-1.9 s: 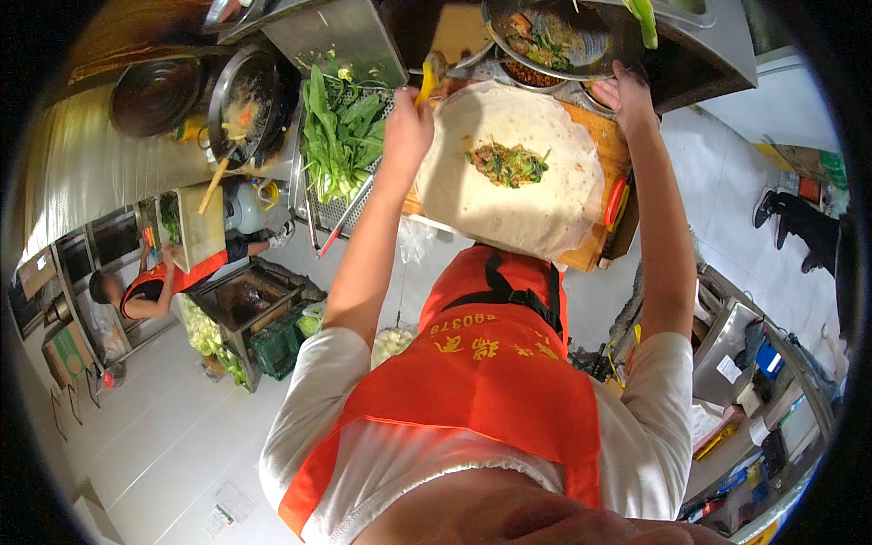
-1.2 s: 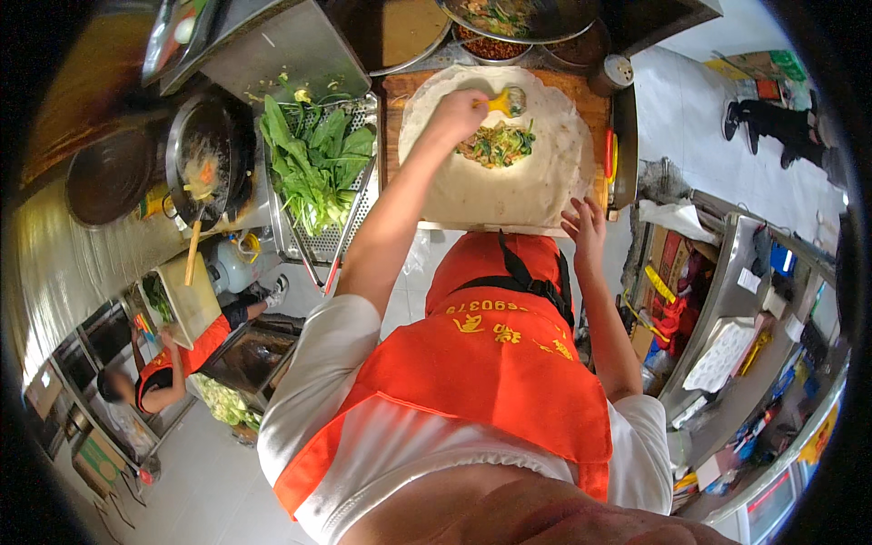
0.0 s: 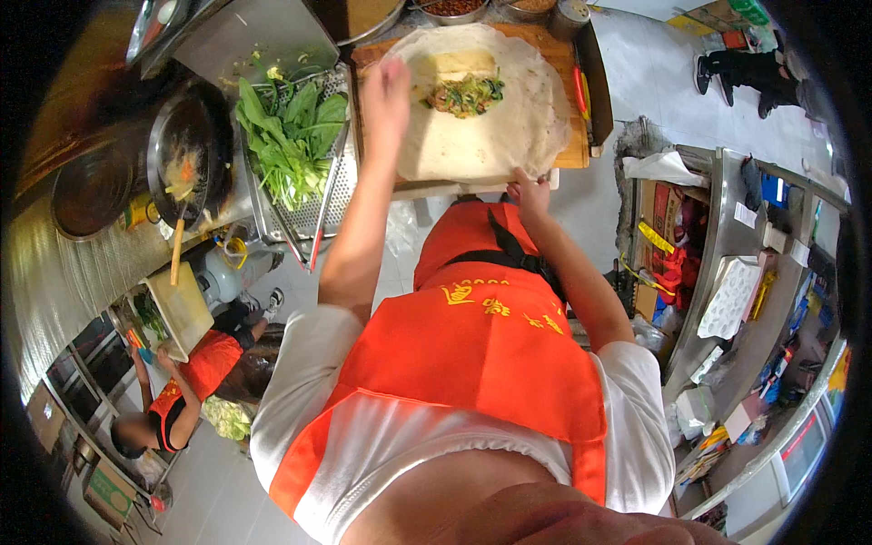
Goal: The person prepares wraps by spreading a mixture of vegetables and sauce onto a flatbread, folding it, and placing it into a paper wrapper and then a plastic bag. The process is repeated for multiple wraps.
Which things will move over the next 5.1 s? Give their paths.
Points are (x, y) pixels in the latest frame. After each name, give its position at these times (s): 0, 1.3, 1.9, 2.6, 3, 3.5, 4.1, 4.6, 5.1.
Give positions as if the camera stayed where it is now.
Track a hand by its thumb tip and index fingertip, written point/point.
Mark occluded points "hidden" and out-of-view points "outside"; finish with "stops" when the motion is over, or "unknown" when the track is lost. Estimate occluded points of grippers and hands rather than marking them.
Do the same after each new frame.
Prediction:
flatbread wrap with vegetable filling: (466, 102) (457, 86) (463, 121) (462, 93) (458, 100) (459, 91) (476, 89) (455, 84) (453, 90)
left hand: (403, 71)/(397, 69) (457, 87)/(451, 71) (463, 152)/(462, 127) (459, 123)/(453, 115) (418, 131)/(426, 139) (432, 111)/(428, 111) (458, 126)/(451, 118) (456, 125)/(455, 104) (451, 111)/(450, 100)
right hand: (513, 166)/(524, 169) (468, 89)/(461, 72) (477, 150)/(467, 125) (483, 125)/(476, 109) (452, 127)/(450, 101) (454, 121)/(452, 96) (517, 99)/(524, 101) (469, 125)/(463, 104) (463, 109)/(459, 101)

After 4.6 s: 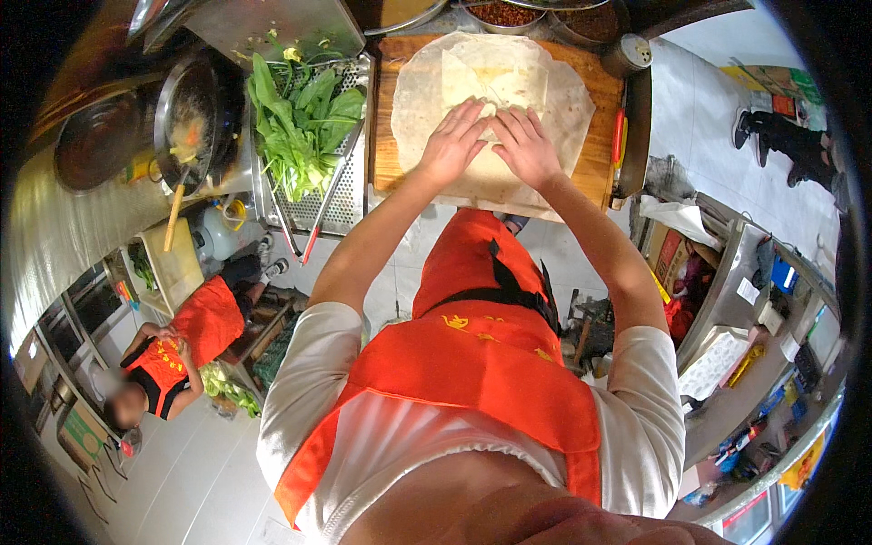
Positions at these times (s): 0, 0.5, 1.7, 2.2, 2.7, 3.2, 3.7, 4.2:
flatbread wrap with vegetable filling: (492, 98) (488, 104) (488, 72) (594, 246) (695, 361) (684, 355) (693, 357) (699, 344)
left hand: (483, 142)/(487, 121) (482, 127)/(483, 114) (476, 79)/(482, 55) (587, 244)/(615, 248) (696, 347)/(702, 363) (687, 344)/(693, 356) (692, 346)/(695, 349) (719, 338)/(723, 340)
right hand: (496, 145)/(496, 123) (494, 127)/(492, 117) (497, 85)/(508, 61) (578, 257)/(594, 242) (684, 366)/(697, 368) (673, 359)/(687, 361) (683, 363)/(694, 363) (692, 358)/(691, 353)

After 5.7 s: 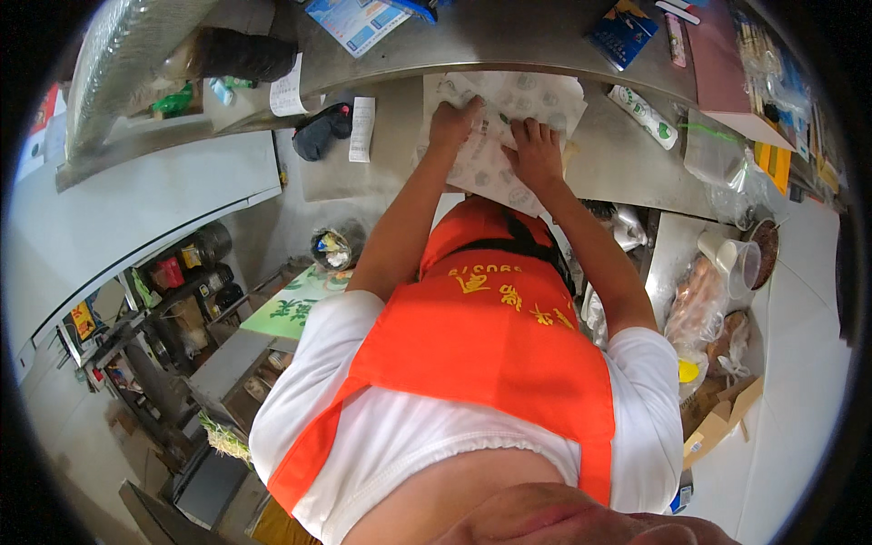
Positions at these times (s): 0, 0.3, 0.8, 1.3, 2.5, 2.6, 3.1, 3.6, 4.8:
flatbread wrap with vegetable filling: (501, 125) (508, 130) (501, 127) (522, 134) (524, 125) (523, 124) (520, 107) (600, 131) (634, 130)
printed paper wrapper: (496, 147) (498, 148) (483, 146) (518, 126) (516, 122) (518, 122) (520, 105) (607, 132) (628, 132)
left hand: (468, 101)/(455, 109) (474, 113)/(474, 97) (432, 107)/(431, 118) (517, 144)/(517, 122) (505, 128)/(506, 107) (509, 128)/(509, 109) (501, 111)/(509, 85) (584, 126)/(593, 111) (386, 355)/(371, 356)
right hand: (508, 146)/(515, 118) (508, 148)/(516, 124) (509, 145)/(517, 127) (514, 145)/(521, 123) (519, 136)/(518, 113) (522, 134)/(520, 113) (528, 120)/(521, 94) (602, 145)/(609, 121) (624, 125)/(631, 107)

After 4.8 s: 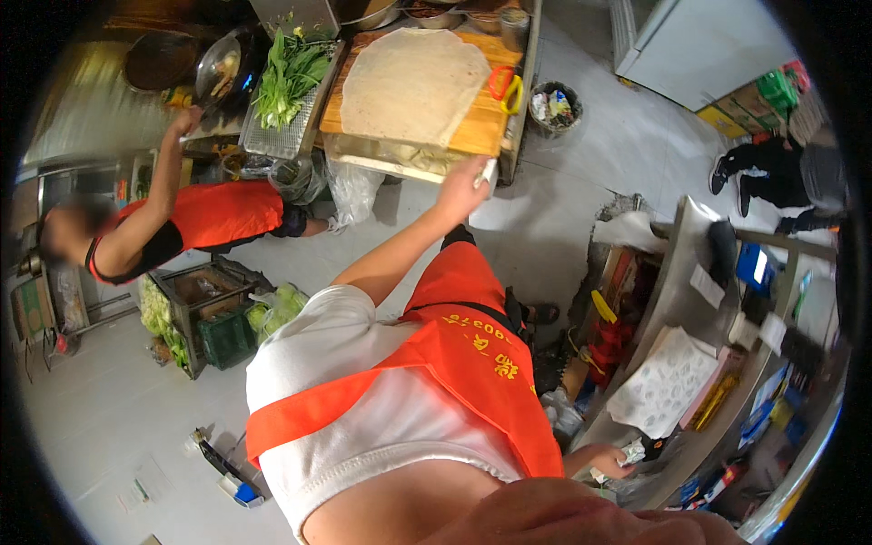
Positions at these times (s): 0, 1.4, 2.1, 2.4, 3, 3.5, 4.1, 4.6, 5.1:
yellow-handled spoon: hidden hidden hidden hidden (404, 29) (396, 28) (403, 41) (411, 58) (411, 32)
steel mixing bowl: hidden (465, 1) outside outside (428, 52) (427, 60) (428, 48) (416, 47) (432, 49)
portion of mixed vegetable filling: hidden outside (436, 9) (445, 12) (412, 75) (407, 77) (425, 65) (423, 64) (431, 59)
left hand: (483, 181)/(484, 158) (426, 110)/(428, 96) outside outside (395, 46)/(395, 46) (393, 43)/(392, 42) (386, 54)/(393, 49) (383, 70)/(387, 71) (396, 59)/(405, 40)
right hand: (630, 452)/(637, 457) (504, 124)/(515, 113) (466, 0)/(470, 2) (478, 12)/(483, 14) (460, 76)/(465, 72) (460, 83)/(465, 78) (453, 77)/(464, 71) (447, 74)/(459, 61) (467, 74)/(477, 55)

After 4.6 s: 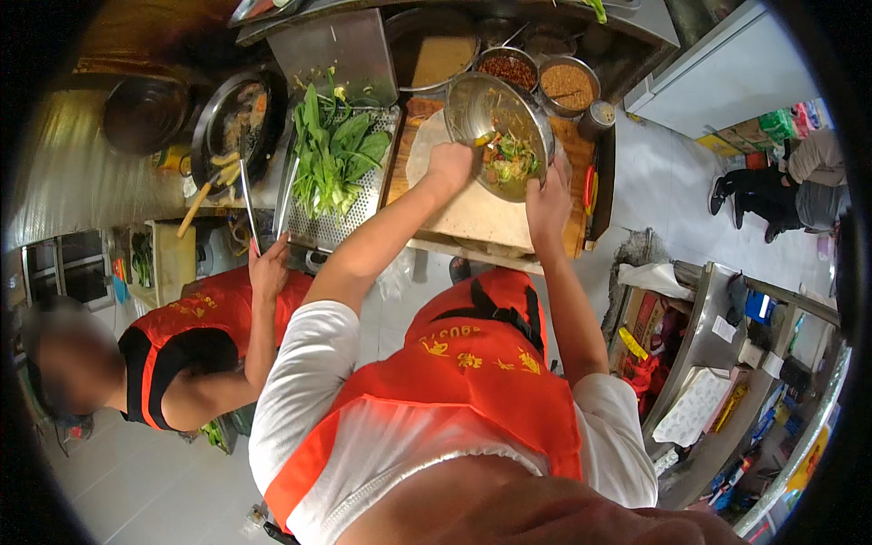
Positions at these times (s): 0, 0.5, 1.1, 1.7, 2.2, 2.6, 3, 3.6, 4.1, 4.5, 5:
yellow-handled spoon: (484, 140) (485, 110) (515, 151) (508, 99) (510, 156) (523, 138) (542, 153) (505, 157) (543, 158) (511, 168) (509, 140)
steel mixing bowl: (499, 135) (509, 134) (510, 124) (514, 128) (517, 126) (517, 129) (516, 130) (522, 125) (513, 128) (517, 123) (515, 121)
portion of mixed vegetable filling: (510, 158) (515, 151) (506, 144) (517, 152) (510, 145) (510, 150) (516, 142) (507, 144) (494, 134) (492, 137) (500, 135)
left hand: (454, 153)/(455, 151) (469, 141)/(478, 118) (493, 153)/(511, 137) (493, 129)/(500, 110) (496, 164)/(516, 148) (497, 156)/(518, 142) (506, 163)/(533, 151) (491, 161)/(510, 152) (504, 164)/(522, 154) (484, 172)/(502, 167) (492, 145)/(510, 135)
right hand: (541, 177)/(551, 162) (554, 173)/(562, 150) (559, 165)/(566, 141) (563, 172)/(569, 147) (564, 167)/(573, 141) (568, 167)/(576, 141) (572, 166)/(578, 141) (568, 163)/(578, 137) (568, 164)/(575, 137) (569, 158)/(575, 132) (566, 156)/(574, 132)

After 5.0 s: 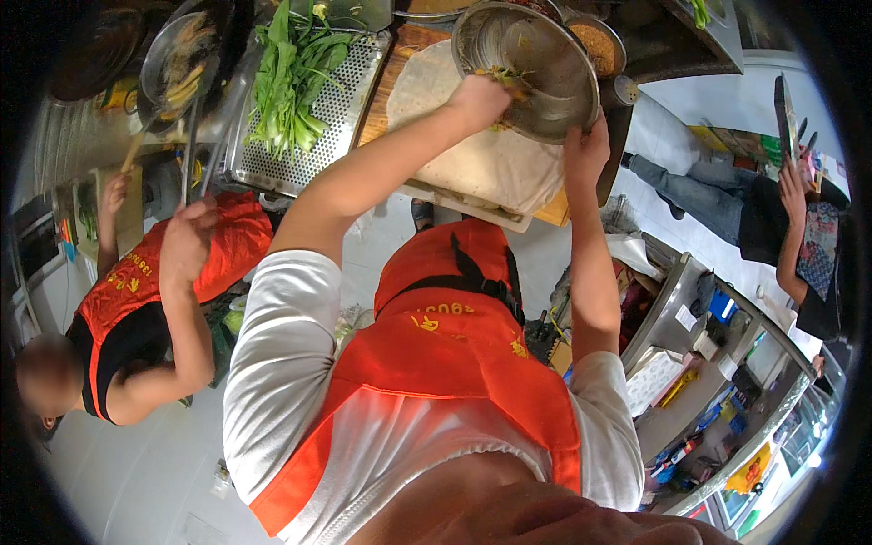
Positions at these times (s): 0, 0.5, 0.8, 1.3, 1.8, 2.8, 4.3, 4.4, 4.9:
yellow-handled spoon: (515, 91) (489, 58) (503, 73) hidden hidden hidden (460, 99) (470, 91) (455, 88)
steel mixing bowl: (526, 72) (518, 75) (514, 68) (501, 59) (497, 61) (482, 63) (477, 60) (494, 60) (560, 49)
portion of mixed vegetable filling: (507, 84) (492, 99) (497, 103) (496, 107) (495, 104) (487, 111) (480, 117) stops
left hand: (495, 94)/(516, 86) (465, 80)/(479, 69) (477, 85)/(477, 87) (481, 82)/(483, 81) (476, 104)/(481, 102) (462, 81)/(463, 81) (448, 113)/(451, 103) (453, 111)/(459, 98) (439, 103)/(442, 90)
right hand: (577, 124)/(591, 102) (573, 128)/(587, 107) (573, 118)/(583, 99) (568, 105)/(574, 108) (571, 107)/(577, 107) (556, 105)/(559, 104) (549, 96)/(551, 87) (566, 93)/(570, 81) (629, 82)/(633, 76)

